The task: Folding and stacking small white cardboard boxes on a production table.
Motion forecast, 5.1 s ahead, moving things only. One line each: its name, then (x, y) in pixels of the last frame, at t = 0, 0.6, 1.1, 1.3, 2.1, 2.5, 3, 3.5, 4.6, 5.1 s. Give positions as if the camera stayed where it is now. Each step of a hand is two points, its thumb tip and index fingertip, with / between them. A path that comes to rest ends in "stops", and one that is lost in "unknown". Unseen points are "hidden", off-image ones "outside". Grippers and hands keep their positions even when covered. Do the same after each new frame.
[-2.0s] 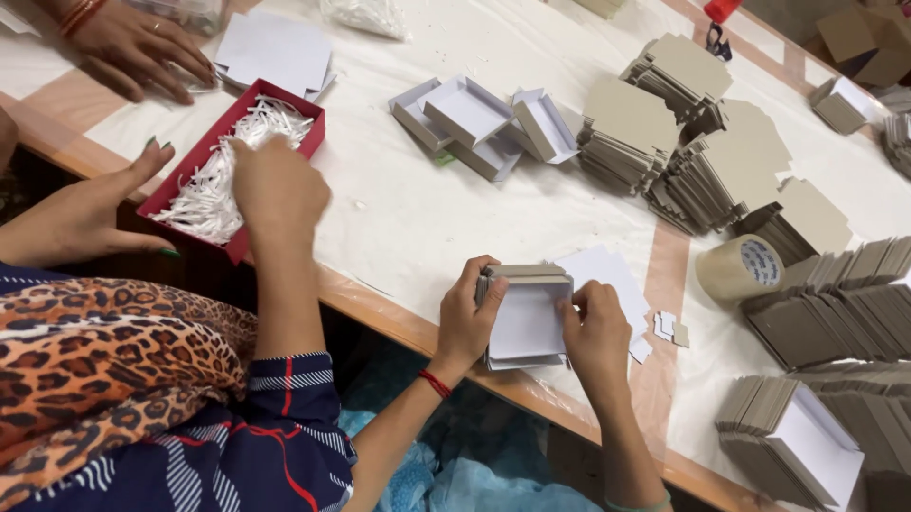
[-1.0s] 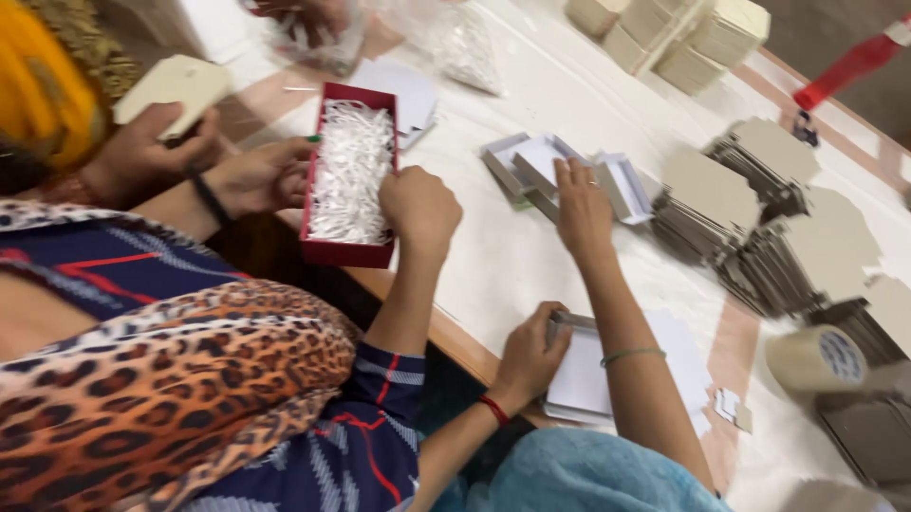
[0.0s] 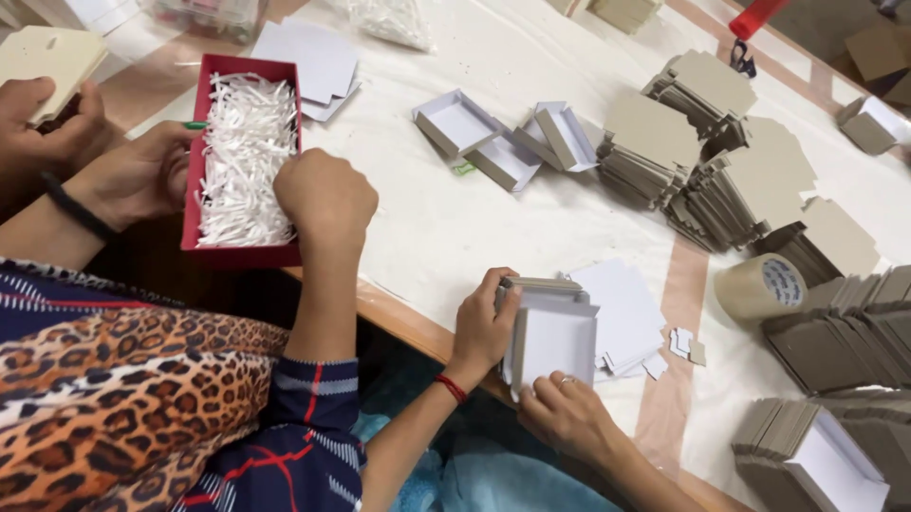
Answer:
white cardboard tray: (555, 346) (655, 310) (550, 324) (543, 329) (544, 330) hidden hidden hidden hidden hidden
white cardboard tray: (505, 159) (505, 159) (505, 159) (505, 159) (572, 133) (560, 320) (555, 328) (541, 344) hidden hidden
white cardboard tray: (458, 124) (458, 124) (458, 124) (458, 124) (458, 124) (458, 124) (458, 124) (458, 124) (563, 332) (556, 329)
right hand: (521, 400)/(530, 386) (611, 372)/(626, 375) (529, 377)/(523, 367) (543, 328)/(528, 318) (597, 134)/(600, 129) (540, 340)/(552, 304) (519, 325)/(525, 299) (510, 222)/(517, 197) (563, 388)/(560, 372) (552, 381)/(551, 372)

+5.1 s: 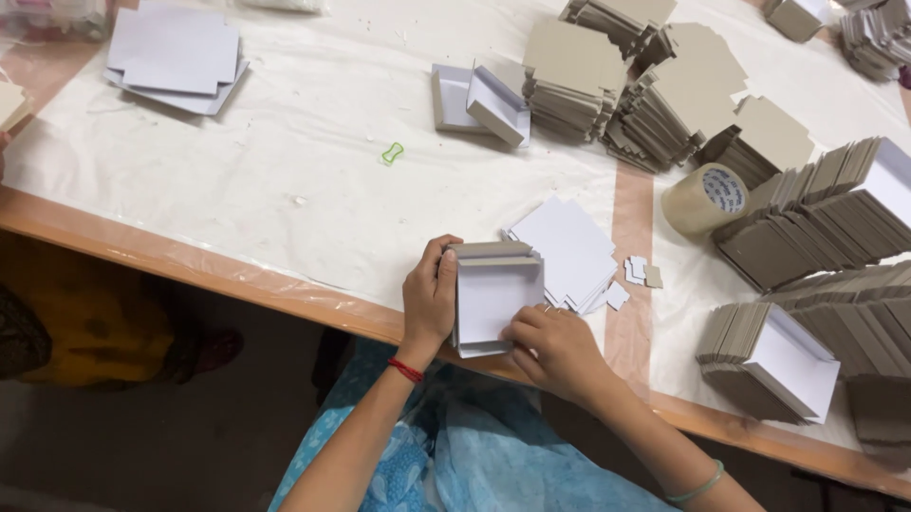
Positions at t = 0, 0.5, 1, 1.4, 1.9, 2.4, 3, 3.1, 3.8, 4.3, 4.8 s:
stack of nested cardboard trays: (495, 296) (499, 298) (497, 302) (493, 287) (492, 283) (499, 289) (507, 285) (516, 287) (494, 282) (495, 284) (522, 304)
white cardboard tray: (498, 104) (498, 104) (498, 95) (524, 295) (500, 287) (498, 292) (500, 296) (511, 300) (501, 293) (507, 295) (540, 319)
left hand: (452, 250)/(460, 245) (464, 252)/(460, 243) (477, 263)/(462, 249) (467, 257)/(460, 246) (450, 246)/(455, 238) (454, 245)/(458, 240) (468, 266)/(472, 244) (491, 292)/(480, 247) (468, 275)/(451, 233) (467, 275)/(452, 235) (494, 298)/(488, 246)
right hand: (513, 349)/(511, 341) (533, 256)/(517, 244) (508, 133)/(506, 127) (516, 352)/(515, 342) (502, 335)/(497, 323) (502, 347)/(502, 336) (502, 344)/(499, 330) (505, 347)/(497, 322) (516, 269)/(562, 224) (507, 271)/(538, 232) (549, 304)/(578, 266)

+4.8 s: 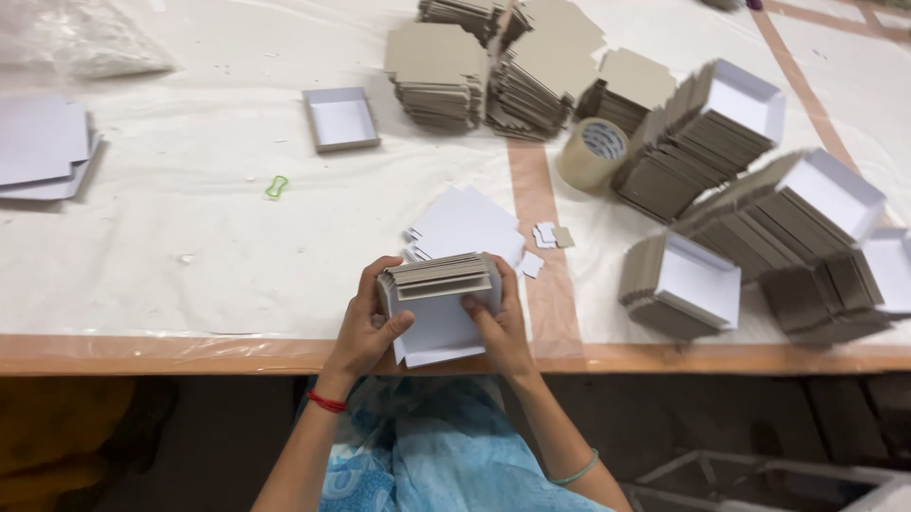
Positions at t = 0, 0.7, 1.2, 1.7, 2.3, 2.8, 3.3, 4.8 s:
stack of nested cardboard trays: (441, 307) (753, 282) (721, 287) (714, 292) (698, 288) stops
white cardboard tray: (443, 320) (757, 283) (725, 287) (718, 292) (703, 289) (709, 293) (704, 281) (710, 284)
left hand: (410, 309)/(394, 260) (411, 295)/(414, 278) stops
right hand: (467, 300)/(488, 257) (781, 280)/(803, 268) (754, 284)/(778, 273) (743, 295)/(772, 278) (718, 296)/(724, 262) (731, 278)/(726, 261) (747, 267)/(754, 256) (421, 249)/(427, 233)

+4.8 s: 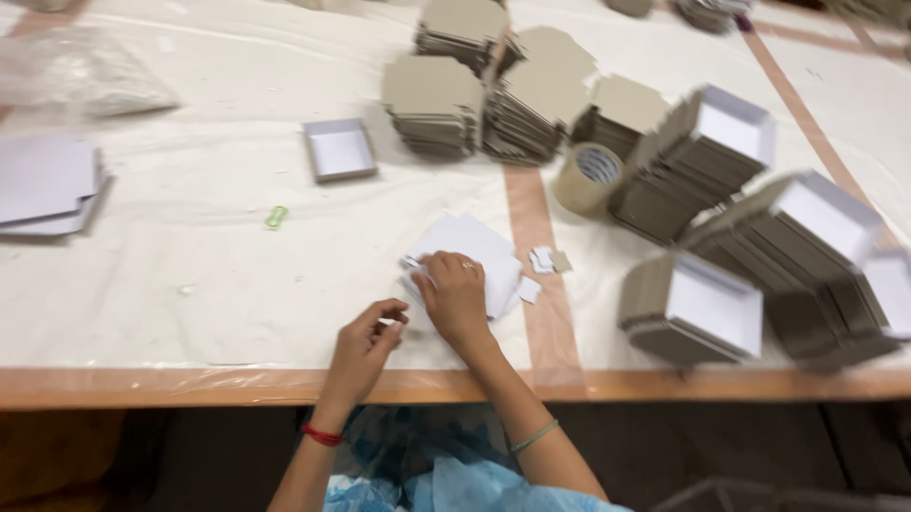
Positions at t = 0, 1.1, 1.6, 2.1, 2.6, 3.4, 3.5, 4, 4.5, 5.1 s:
white cardboard tray: (339, 149) (353, 194) (445, 235) (706, 288) (715, 313) (709, 306) (711, 302) (653, 323) stops
white cardboard box blank: (470, 256) (470, 256) (470, 256) (470, 256) (470, 256) (470, 256) (470, 256) (453, 251) (451, 256) (451, 263)
left hand: (397, 323)/(403, 305) (334, 226)/(326, 210) (380, 268)/(378, 255) (372, 270)/(380, 264) (383, 281)/(390, 271) (389, 281)/(401, 274) (389, 281)/(401, 273) (444, 322)/(436, 281) (437, 316)/(415, 264) (415, 302)/(409, 257)
right hand: (414, 276)/(419, 260) (423, 267)/(431, 256) (484, 252)/(484, 246) (745, 305)/(755, 293) (745, 331)/(754, 318) (664, 303)/(710, 279) (676, 293)/(725, 271) (472, 264)/(495, 231) (485, 263)/(510, 243) (482, 273)/(504, 257)

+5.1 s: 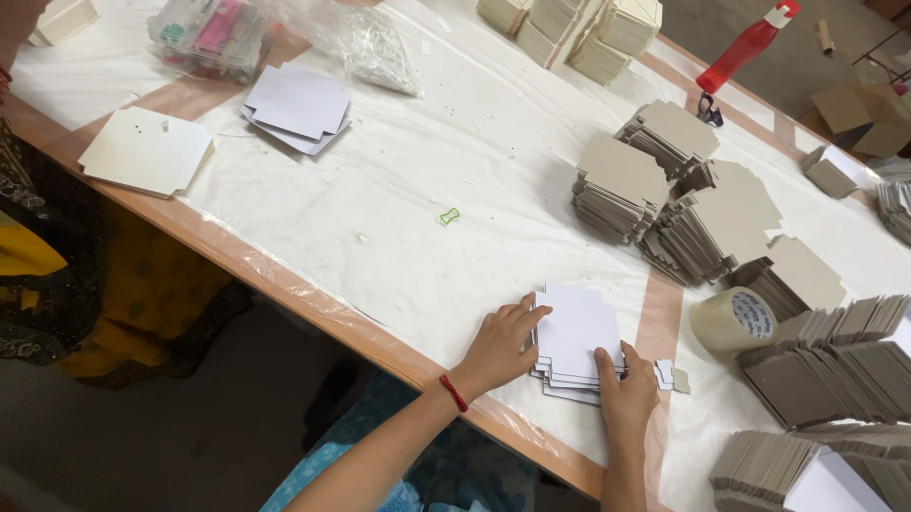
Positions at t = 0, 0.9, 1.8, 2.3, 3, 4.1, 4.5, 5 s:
white cardboard box blank: (578, 330) (591, 328) (589, 340) (564, 361) (585, 367) (543, 355) (566, 346) (569, 354)
left hand: (533, 349)/(546, 307) (548, 333)/(553, 305) (547, 334)/(556, 320) (546, 338)/(555, 319) (544, 349)/(573, 339) (536, 323)/(551, 323) (526, 315)/(551, 328) (534, 324)/(561, 338)
right hand: (597, 352)/(623, 347) (607, 355)/(603, 337) (598, 362)/(604, 343) (576, 363)/(603, 341) (618, 370)/(636, 369) (574, 362)/(580, 345) (591, 356)/(601, 339) (579, 356)/(602, 342)

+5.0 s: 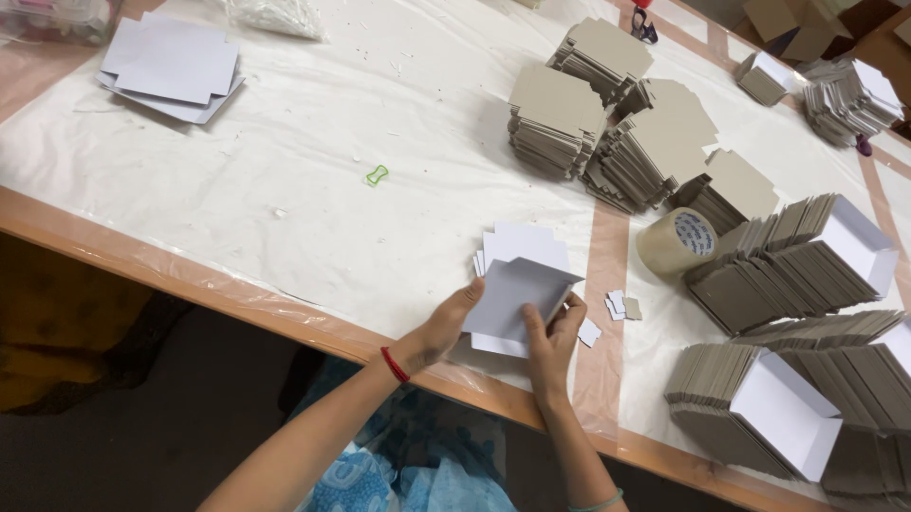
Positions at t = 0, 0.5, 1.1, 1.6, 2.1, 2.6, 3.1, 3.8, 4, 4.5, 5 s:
white cardboard box blank: (518, 304) (523, 296) (506, 289) (438, 256) (418, 238) stops
white cardboard box blank: (522, 247) (522, 247) (522, 247) (522, 247) (539, 234) (513, 246) (527, 251) (536, 264) (540, 264) (517, 264) (528, 252)
left hand: (478, 280)/(510, 289) (499, 295)/(514, 275) (473, 273)/(489, 258) (428, 264)/(398, 234) (468, 275)/(480, 249) (470, 274)/(454, 226) (480, 286)/(469, 240) (471, 277)/(495, 256) (479, 287)/(497, 267) (468, 274)/(479, 265) (452, 269)/(490, 262)
right hand: (528, 305)/(551, 288) (496, 302)/(564, 292) (487, 308)/(541, 282) (542, 289)/(578, 274) (523, 269)/(576, 258) (537, 279)/(540, 264) (528, 284)/(549, 250) (534, 273)/(532, 257) (537, 273)/(541, 254) (506, 280)/(530, 253) (543, 272)/(548, 260)

